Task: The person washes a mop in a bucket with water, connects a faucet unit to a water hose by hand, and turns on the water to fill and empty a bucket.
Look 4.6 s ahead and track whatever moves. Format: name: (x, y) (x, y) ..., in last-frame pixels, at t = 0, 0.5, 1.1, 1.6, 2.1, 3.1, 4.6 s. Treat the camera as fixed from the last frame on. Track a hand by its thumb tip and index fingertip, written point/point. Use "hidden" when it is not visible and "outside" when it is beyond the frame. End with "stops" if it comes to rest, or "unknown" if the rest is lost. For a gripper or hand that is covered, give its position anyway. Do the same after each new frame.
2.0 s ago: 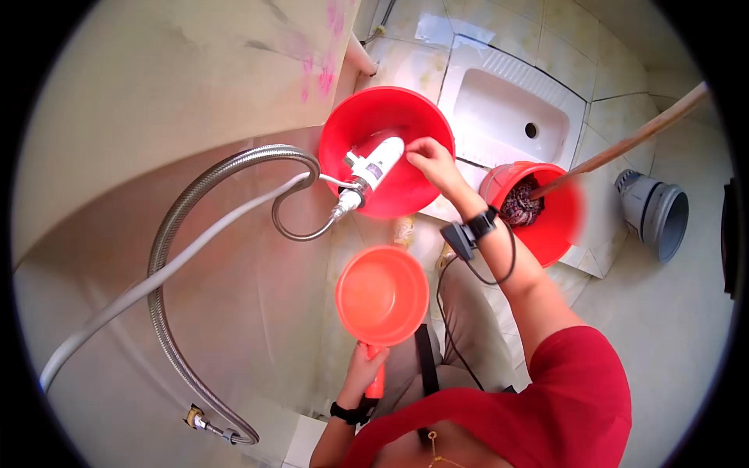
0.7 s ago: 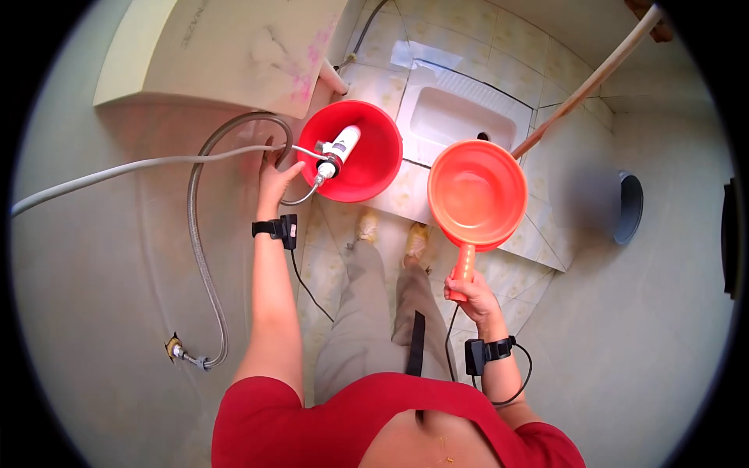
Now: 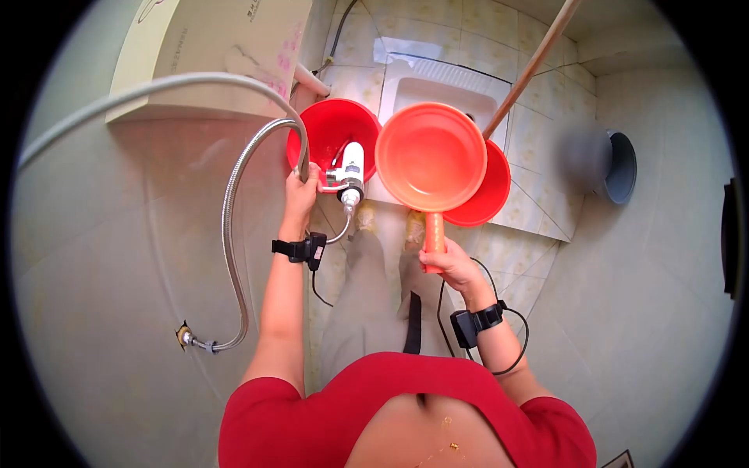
orange plastic water ladle: (431, 159) (403, 159) (435, 139) (291, 165) (285, 221) (248, 239) (262, 239)
red plastic bucket: (334, 143) (334, 143) (334, 143) (334, 143) (336, 144) (362, 182) (497, 248)
white faucet unit with metal hose: (352, 173) (378, 227) (403, 208) (377, 269) (344, 259) (309, 273) (327, 275)
left hand: (317, 163)/(322, 174) (362, 172)/(361, 179) (405, 217)/(389, 226) (343, 295)/(321, 308) (324, 298)/(316, 295) (283, 294)/(279, 302) (294, 292)/(290, 301)
right hand: (421, 257)/(423, 247) (404, 279)/(399, 258) (407, 275)/(391, 245) (432, 267)/(414, 268) (373, 165)/(379, 174) (371, 214)/(374, 217) (522, 259)/(520, 266)

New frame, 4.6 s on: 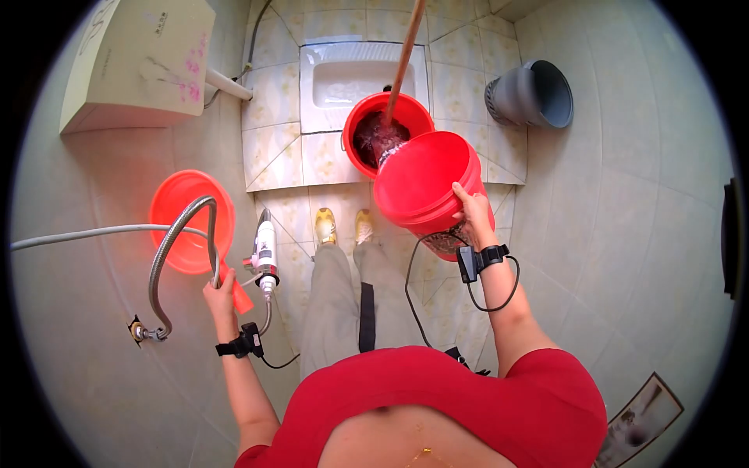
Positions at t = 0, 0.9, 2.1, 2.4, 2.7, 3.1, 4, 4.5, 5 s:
orange plastic water ladle: (192, 222) (199, 221) (207, 215) (208, 215) (209, 214) (212, 214) (217, 216) (220, 214) (207, 227)
red plastic bucket: (433, 190) (426, 183) (428, 180) (424, 179) (424, 181) (421, 190) (322, 210) (307, 209) (270, 204)
right hand: (456, 184)/(459, 195) (446, 158)/(449, 175) (413, 117)/(425, 129) (409, 115)/(422, 125) (412, 116)/(425, 129) (441, 204)/(457, 213) (338, 230)/(354, 222) (314, 231)/(329, 222) (289, 220)/(296, 208)

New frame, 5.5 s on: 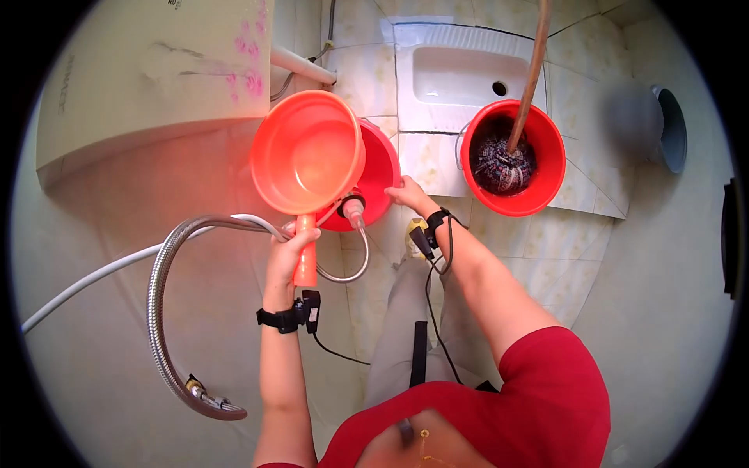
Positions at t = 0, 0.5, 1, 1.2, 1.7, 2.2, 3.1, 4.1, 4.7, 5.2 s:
orange plastic water ladle: (308, 156) (320, 129) (363, 135) (349, 166) (358, 172) stops
red plastic bucket: (357, 175) (342, 171) stops
white faucet unit with metal hose: (352, 205) (360, 180) (332, 181) (321, 194) (327, 168) (322, 149) stops
mop with wooden handle: (535, 70) (535, 70) (535, 70) (535, 70) (535, 70) (534, 2) hidden hidden hidden (621, 146)
left hand: (315, 230)/(310, 231) (319, 193)/(321, 189) (280, 208)/(277, 201) (266, 210)/(256, 205) (273, 186)/(264, 181) (370, 311)/(352, 297) (711, 301)/(714, 266) unknown
right hand: (385, 192)/(388, 186) (303, 187)/(307, 194) (376, 198)/(386, 192) (363, 214)/(373, 208) (454, 180)/(453, 182) outside/(544, 3) unknown

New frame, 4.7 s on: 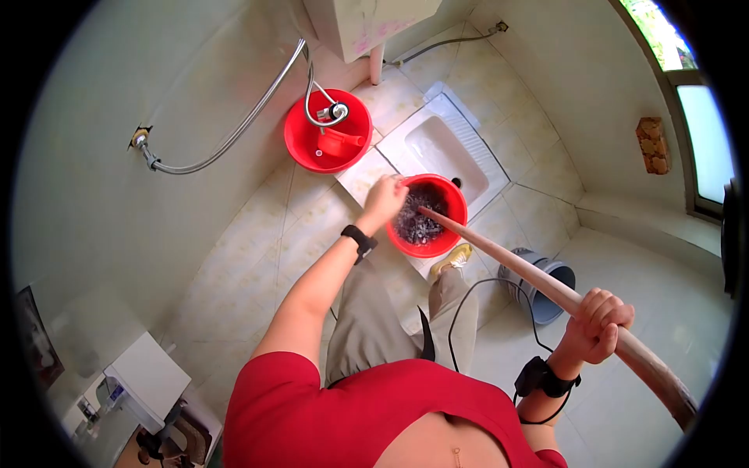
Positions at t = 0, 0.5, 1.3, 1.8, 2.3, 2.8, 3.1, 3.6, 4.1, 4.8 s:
mop with wooden handle: (544, 283) (487, 220) (480, 211) (476, 210) (477, 215) (477, 219) (479, 218) (523, 259) (583, 304) (516, 267)
left hand: (405, 189)/(402, 182) (320, 128)/(320, 131) (324, 131)/(319, 111) (319, 128)/(319, 112) (319, 126)/(319, 114) (320, 122)/(319, 115) (320, 129)/(315, 112) (391, 263)/(398, 251) (313, 364)/(313, 363) (278, 368)/(280, 366)
right hand: (613, 325)/(605, 327) (613, 289)/(597, 293) (615, 254)/(600, 253) (611, 249)/(594, 253) (607, 249)/(587, 257) (610, 256)/(587, 256) (605, 255)/(582, 259) (587, 316)/(583, 323) unknown

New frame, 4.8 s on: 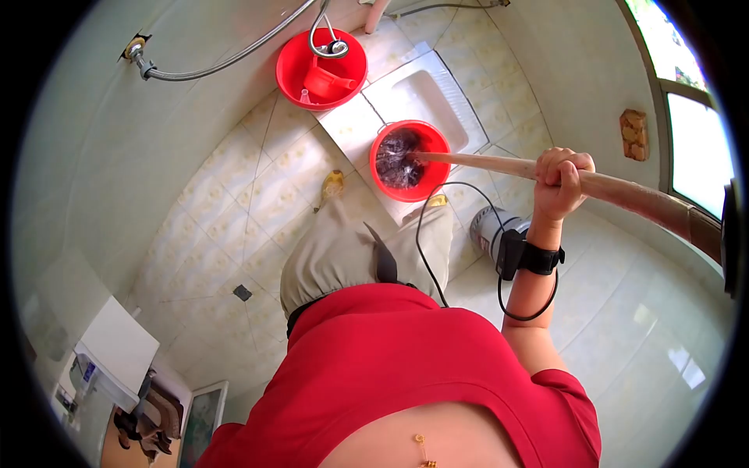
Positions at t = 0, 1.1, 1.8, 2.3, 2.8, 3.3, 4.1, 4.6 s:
mop with wooden handle: (556, 175) (579, 221) (544, 204) (578, 264) (574, 217) (536, 189) (604, 268) (514, 185)
left hand: (260, 315)/(262, 314) (170, 378)/(172, 373) (451, 183)/(457, 150) (545, 257)/(551, 238) (519, 193)/(516, 190) (504, 183)/(500, 174) (582, 269)/(582, 257) (495, 178)/(488, 173)
right hand: (564, 163)/(566, 171) (687, 241)/(676, 251) (510, 176)/(517, 188) (702, 355)/(682, 368) (640, 250)/(633, 249) (571, 186)/(566, 193) (671, 366)/(670, 357) (544, 176)/(544, 184)

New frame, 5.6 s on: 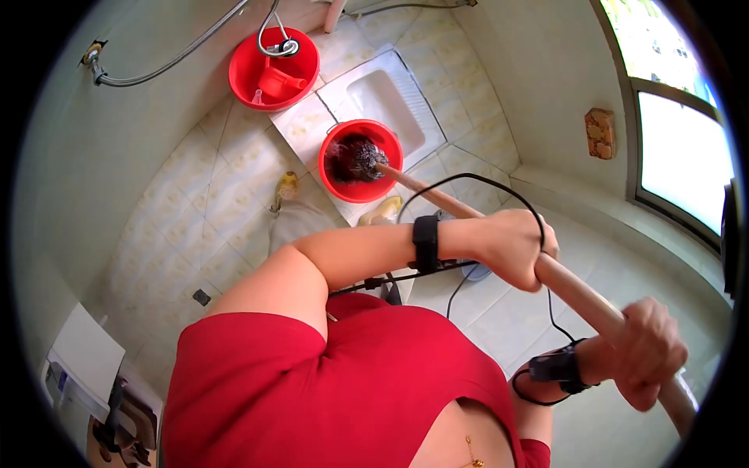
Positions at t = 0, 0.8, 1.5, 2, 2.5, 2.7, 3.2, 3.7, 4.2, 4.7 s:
mop with wooden handle: (548, 269) (473, 222) (557, 286) (459, 185) (514, 269) (532, 331) (516, 248) (464, 183) (545, 315) (523, 219)
left hand: (531, 280)/(536, 270) (447, 210)/(436, 203) (527, 284)/(523, 271) (437, 178)/(432, 172) (490, 254)/(486, 246) (520, 329)/(516, 317) (479, 233)/(480, 220) (437, 181)/(434, 172) (528, 313)/(524, 301) (486, 214)/(480, 205)
right hand: (650, 394)/(647, 377) (510, 228)/(512, 234) (653, 395)/(650, 385) (490, 181)/(495, 189) (587, 321)/(581, 321) (600, 452)/(606, 434) (592, 300)/(577, 296) (496, 178)/(501, 181) (645, 434)/(637, 432) (617, 251)/(602, 264)

